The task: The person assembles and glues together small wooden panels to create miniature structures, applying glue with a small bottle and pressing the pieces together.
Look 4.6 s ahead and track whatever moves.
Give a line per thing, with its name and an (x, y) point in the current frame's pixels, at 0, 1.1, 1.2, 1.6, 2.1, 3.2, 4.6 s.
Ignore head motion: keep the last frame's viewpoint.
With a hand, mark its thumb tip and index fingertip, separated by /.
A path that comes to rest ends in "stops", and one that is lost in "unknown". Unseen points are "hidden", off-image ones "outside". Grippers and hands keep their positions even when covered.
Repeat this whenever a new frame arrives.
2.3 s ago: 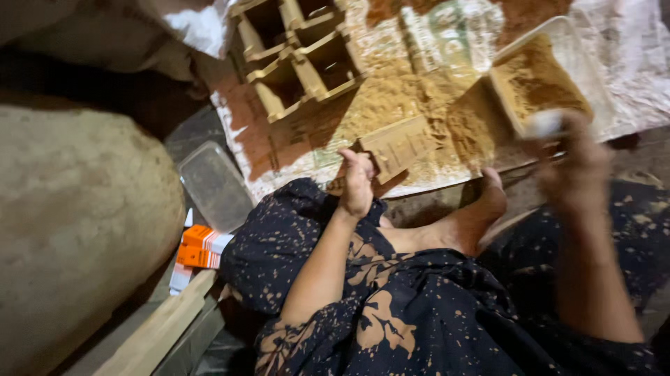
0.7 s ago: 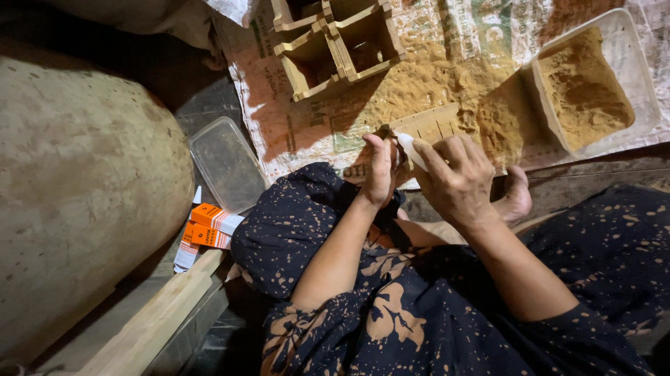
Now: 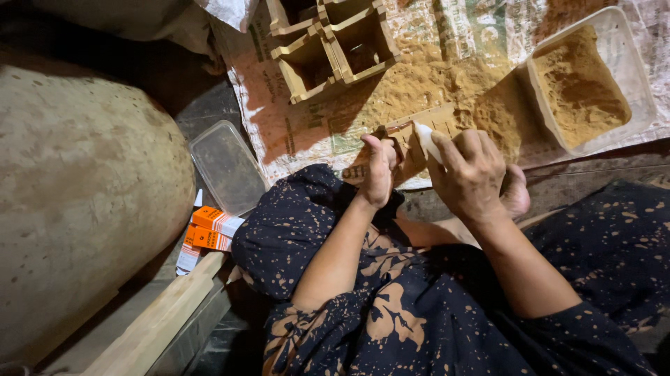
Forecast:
small slatted wooden box: (417, 136) (418, 139) (419, 138) (423, 134) (414, 121) (402, 127) (393, 121)
small white glue bottle: (429, 142) (457, 132) (460, 131) (508, 124) outside hidden hidden
left hand: (363, 137)/(389, 162) (363, 139)/(387, 167) (364, 139)/(386, 167) (392, 135)/(397, 151) (413, 164)/(410, 163) (407, 152)/(380, 149) (398, 149)/(382, 137)
right hand: (436, 145)/(436, 142) (464, 139)/(462, 130) (466, 139)/(465, 130) (503, 131)/(516, 120) outside outside (457, 114)/(470, 115)

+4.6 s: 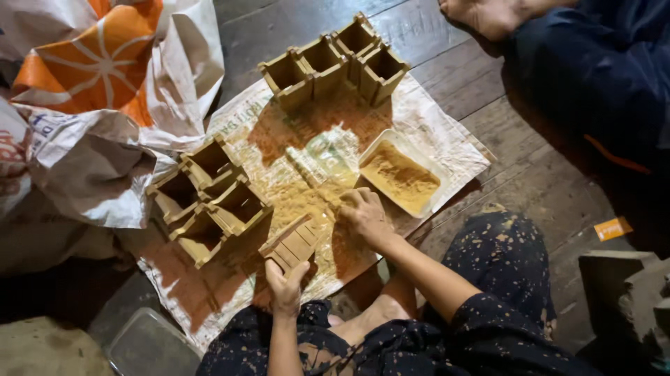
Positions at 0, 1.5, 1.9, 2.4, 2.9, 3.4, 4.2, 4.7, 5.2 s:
small slatted wooden box: (291, 243) (304, 238) (302, 238) (304, 238) (303, 238) (305, 234) (295, 238) (301, 238) (307, 233)
left hand: (305, 262)/(288, 258) (291, 250)/(298, 258) (288, 250)/(296, 257) (290, 251)/(300, 252) (278, 255)/(294, 247) (281, 251)/(304, 255) (269, 251)/(291, 251) (276, 253)/(280, 242) (301, 250)/(283, 241)
right hand: (333, 220)/(343, 217) (314, 246)/(322, 229) (331, 252)/(319, 238) (335, 240)/(328, 237) (334, 241)/(336, 247) (352, 222)/(356, 224) (306, 272)/(287, 267) (337, 233)/(313, 237) (317, 266)/(294, 266)

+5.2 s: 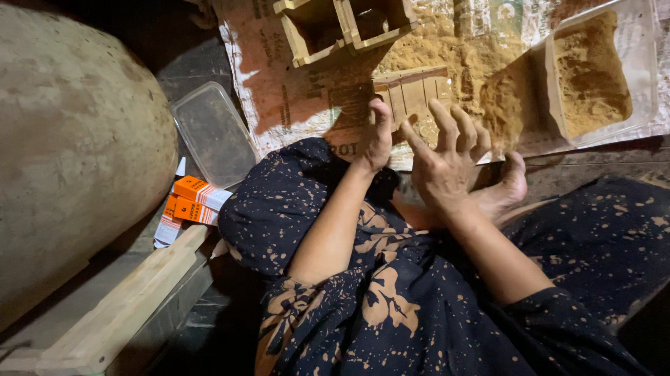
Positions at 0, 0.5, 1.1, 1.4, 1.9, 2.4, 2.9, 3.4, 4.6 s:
left hand: (396, 110)/(378, 90) (377, 92)/(382, 89) (374, 96)/(377, 85) (376, 98)/(378, 86) (373, 102)/(382, 87) stops
right hand: (422, 138)/(401, 124) (427, 127)/(410, 126) (472, 110)/(484, 113) (414, 111)/(425, 112) (384, 119)/(416, 88) (388, 104)/(421, 80) (425, 91)/(438, 81) (454, 136)/(471, 98) (463, 107)/(450, 108)

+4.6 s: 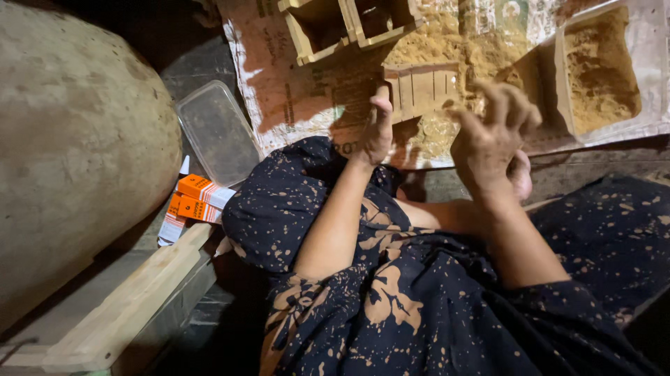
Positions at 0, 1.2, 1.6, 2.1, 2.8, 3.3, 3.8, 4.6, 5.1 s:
small slatted wooden box: (420, 90) (419, 89) (422, 87) (414, 97) (444, 100) (447, 114) (436, 98) (458, 91) (403, 88)
left hand: (375, 102)/(387, 83) (370, 98)/(383, 78) (377, 103)/(389, 90) (358, 108)/(367, 87) (569, 98)/(605, 51) (404, 119)/(435, 86) (385, 112)/(396, 86) (397, 111)/(427, 91) (372, 108)/(368, 81)
right hand: (469, 104)/(455, 106) (480, 120)/(482, 120) (412, 126)/(415, 123) (425, 130)/(439, 121) (455, 142)/(479, 129) (426, 139)/(455, 122) (533, 117)/(545, 116) (642, 106)/outside outside

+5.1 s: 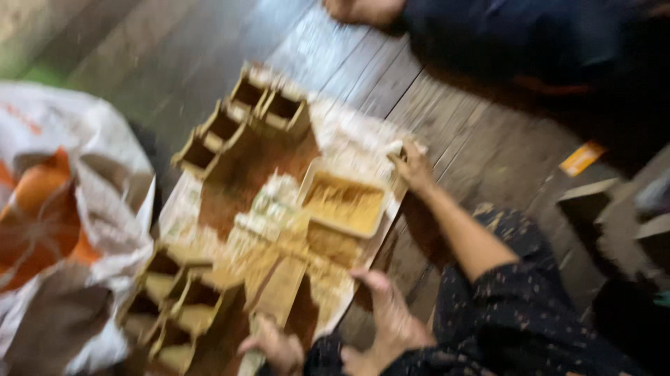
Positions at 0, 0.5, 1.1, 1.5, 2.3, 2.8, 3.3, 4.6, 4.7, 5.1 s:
small slatted wooden box: (277, 290) (280, 288) (303, 277) (303, 270) (294, 276) stops
small white glue bottle: (397, 151) (342, 253) (337, 275) (327, 294) (305, 321) (297, 330) (297, 332) (289, 339) stops
left hand: (267, 324)/(253, 310) (246, 330)/(263, 305) (289, 318)/(283, 305) (282, 303)/(289, 281) (267, 310)/(289, 287) (270, 307)/(295, 292) (266, 311)/(292, 296) (269, 308)/(295, 298) stops
right hand: (388, 157)/(390, 152) (343, 261)/(338, 255) (343, 282)/(338, 262) (327, 304)/(320, 290) (306, 322)/(300, 318) (299, 328)/(292, 328) (300, 329)/(291, 331) (290, 337)/(294, 338) stops

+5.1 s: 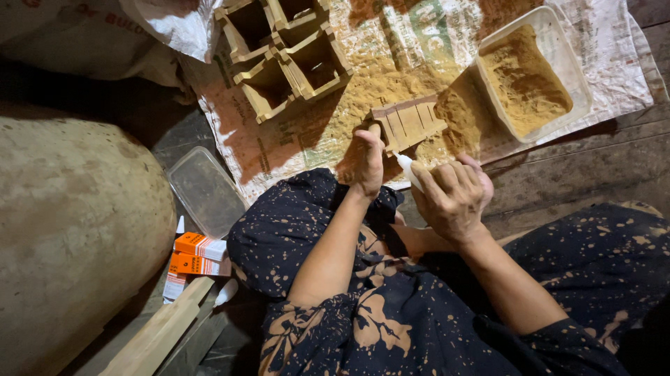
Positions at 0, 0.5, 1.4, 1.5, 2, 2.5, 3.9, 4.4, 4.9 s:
small slatted wooden box: (408, 122) (407, 123) (406, 123) (406, 124) (405, 124) (401, 125) hidden (367, 122) (386, 123)
small white glue bottle: (410, 171) (418, 166) (433, 158) (435, 158) (442, 153) (447, 149) (489, 154) (486, 152) (485, 150)
right hand: (412, 172)/(416, 174) (419, 168)/(422, 166) (434, 160)/(439, 160) (437, 158)/(440, 159) (441, 154)/(446, 153) (448, 151)/(452, 148) (486, 156)/(498, 149) (480, 154)/(492, 148) (480, 151)/(493, 144)

